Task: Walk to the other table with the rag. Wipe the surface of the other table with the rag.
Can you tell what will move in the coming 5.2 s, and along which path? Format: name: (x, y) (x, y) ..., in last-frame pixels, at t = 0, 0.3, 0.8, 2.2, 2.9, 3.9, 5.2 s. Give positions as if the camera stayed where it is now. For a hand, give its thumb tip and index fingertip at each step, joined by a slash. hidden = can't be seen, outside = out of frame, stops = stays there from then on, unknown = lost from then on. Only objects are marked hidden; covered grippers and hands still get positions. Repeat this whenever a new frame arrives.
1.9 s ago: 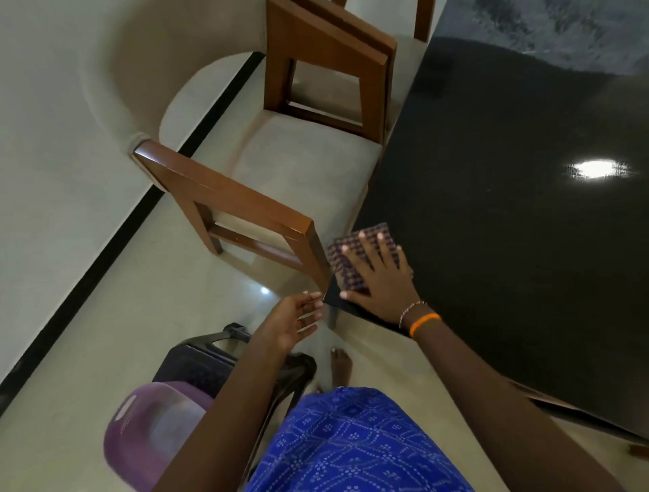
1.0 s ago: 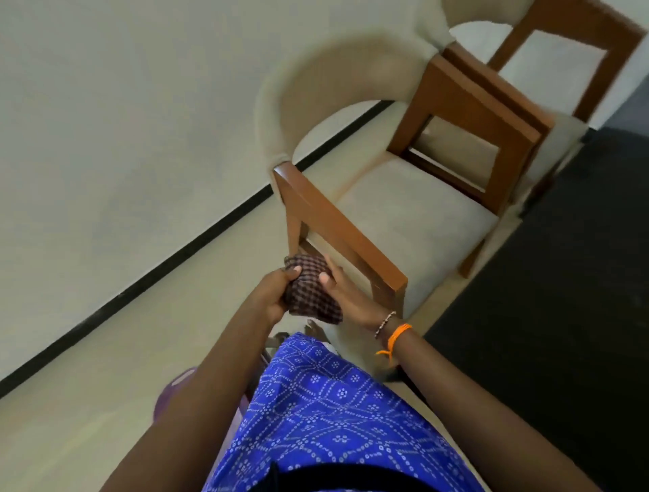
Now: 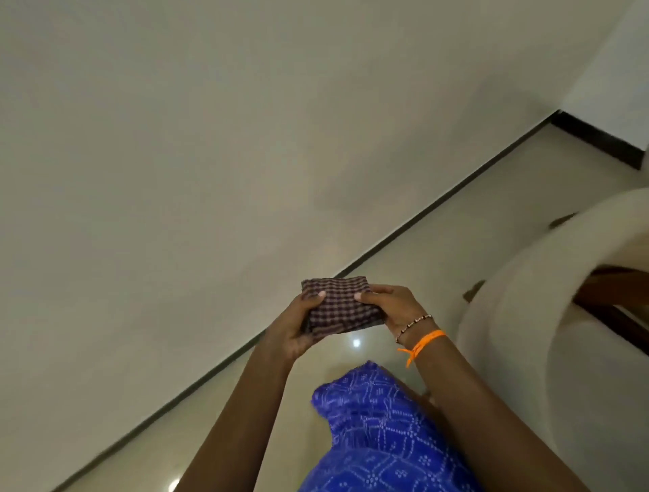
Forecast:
brown checkered rag: (342, 304) (389, 194) (533, 108) outside outside outside hidden
left hand: (331, 292)/(333, 288) (379, 195)/(378, 180) (516, 103)/(527, 91) outside outside unknown
right hand: (353, 298)/(358, 290) (406, 202)/(415, 188) (548, 113)/(570, 108) outside outside outside unknown

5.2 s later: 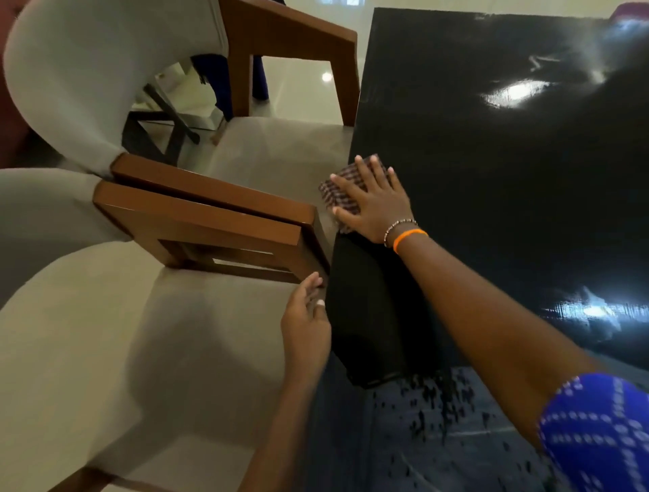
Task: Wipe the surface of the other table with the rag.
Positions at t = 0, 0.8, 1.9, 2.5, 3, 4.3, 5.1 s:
brown checkered rag: (352, 190) (538, 199) (490, 272) outside outside (594, 392) (403, 418)
left hand: (319, 299)/(318, 269) (515, 333)/(517, 295) (513, 382)/(506, 334) (611, 401)/(595, 346) (580, 414)/(574, 360) (311, 451)/(302, 401) (289, 489)/(293, 448)
right hand: (336, 209)/(336, 174) (516, 206)/(528, 175) (471, 292)/(471, 250) outside outside (568, 402)/(580, 354) (386, 454)/(385, 390)

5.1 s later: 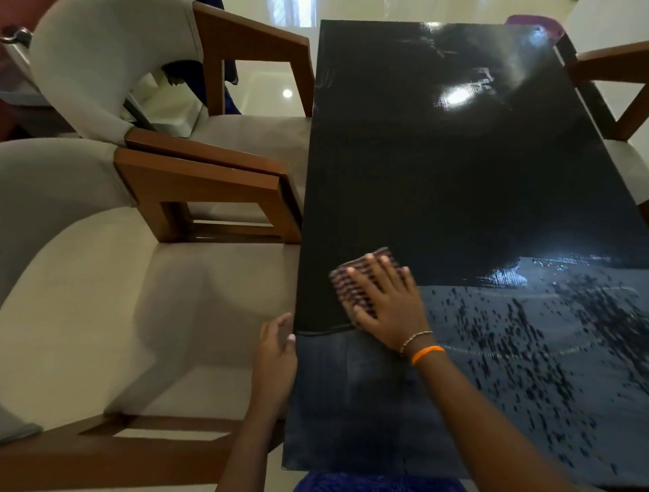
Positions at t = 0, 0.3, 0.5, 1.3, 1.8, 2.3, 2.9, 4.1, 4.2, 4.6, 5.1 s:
brown checkered rag: (366, 284) (507, 285) (472, 281) outside (497, 257) (645, 250) outside (334, 332) (382, 321) (496, 335) (317, 379)
left hand: (291, 333)/(291, 311) (313, 334)/(294, 306) (313, 334)/(290, 304) (502, 334)/(487, 298) (504, 336)/(486, 299) (572, 337)/(560, 302) (593, 360)/(578, 319) (294, 400)/(270, 364) (311, 397)/(281, 360) (295, 396)/(283, 363) (265, 427)/(278, 399)
right hand: (356, 308)/(353, 271) (486, 294)/(499, 264) (437, 285)/(460, 258) (627, 314)/(637, 282) (476, 276)/(479, 240) (613, 261)/(627, 231) (645, 349)/outside (320, 366)/(315, 319) (366, 351)/(366, 305) (458, 338)/(490, 305) (288, 422)/(283, 372)

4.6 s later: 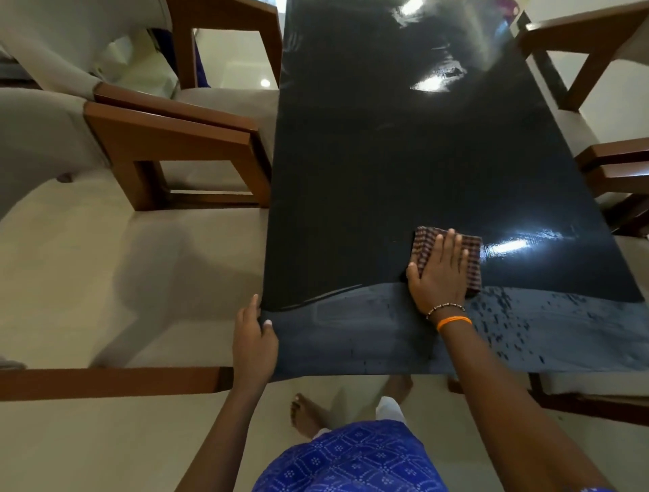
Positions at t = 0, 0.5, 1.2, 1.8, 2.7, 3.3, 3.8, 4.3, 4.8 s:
brown checkered rag: (446, 259) (287, 303) (425, 300) (273, 353) (509, 358) (554, 345) (500, 314) (565, 290) (508, 260)
left hand: (267, 318)/(256, 292) (240, 345)/(252, 322) (243, 360)/(254, 337) (241, 410)/(256, 384) (390, 394)/(406, 384) (437, 379)/(436, 348) (423, 360)/(427, 326) (429, 316)/(428, 289) (401, 302)/(415, 280)
right hand: (414, 263)/(443, 235) (261, 340)/(255, 298) (389, 307)/(409, 273) (259, 404)/(247, 361) (474, 363)/(491, 327) (524, 354)/(528, 319) (463, 316)/(483, 284) (531, 296)/(540, 266) (475, 258)/(497, 231)

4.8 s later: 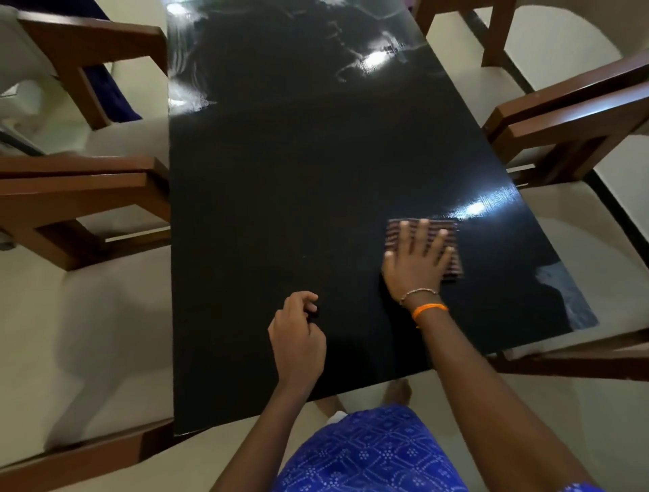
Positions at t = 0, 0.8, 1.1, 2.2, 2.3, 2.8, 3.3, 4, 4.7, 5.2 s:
brown checkered rag: (422, 249) (478, 204) (508, 192) (406, 338) (362, 352) (203, 398) (427, 346) (509, 224) (574, 311) (349, 377)
left hand: (310, 324)/(318, 299) (415, 302)/(420, 284) (467, 296)/(473, 282) (337, 396)/(345, 377) (295, 415)/(300, 399) outside/(196, 485) (390, 430)/(394, 417) (476, 368)/(483, 364) (466, 394)/(473, 381) (290, 459)/(300, 442)
right hand: (390, 254)/(407, 221) (456, 212)/(457, 182) (483, 196)/(493, 166) (371, 373)/(381, 310) (334, 396)/(334, 328) (204, 443)/(161, 408) (403, 381)/(390, 334) (481, 234)/(483, 201) (553, 308)/(602, 305) (317, 390)/(371, 367)

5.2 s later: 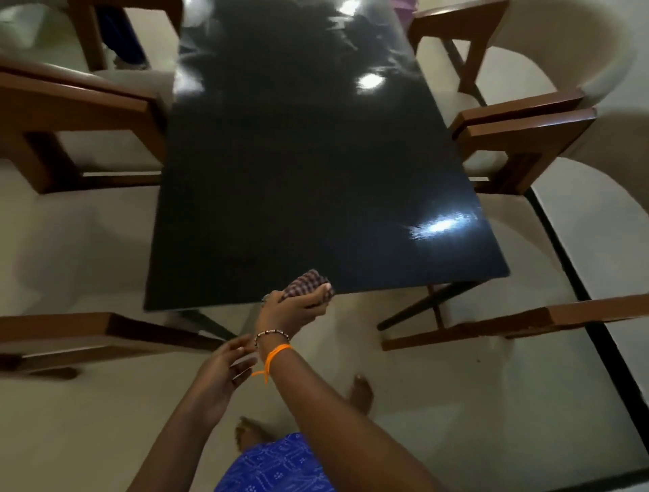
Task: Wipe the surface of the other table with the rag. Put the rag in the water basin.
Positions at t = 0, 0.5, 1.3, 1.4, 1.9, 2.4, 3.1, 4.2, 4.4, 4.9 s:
brown checkered rag: (305, 288) (5, 328) (336, 278) (367, 275) (469, 265) (532, 292) outside outside outside outside
left hand: (243, 349)/(254, 337) (110, 426)/(119, 416) (305, 319)/(316, 316) (341, 307)/(350, 304) (445, 300)/(449, 298) (508, 272)/(504, 272) outside outside outside outside
right hand: (276, 294)/(325, 284) (10, 360)/(14, 301) (354, 311)/(325, 284) (383, 309)/(355, 279) (473, 300)/(456, 261) (531, 292)/(539, 277) outside outside outside outside

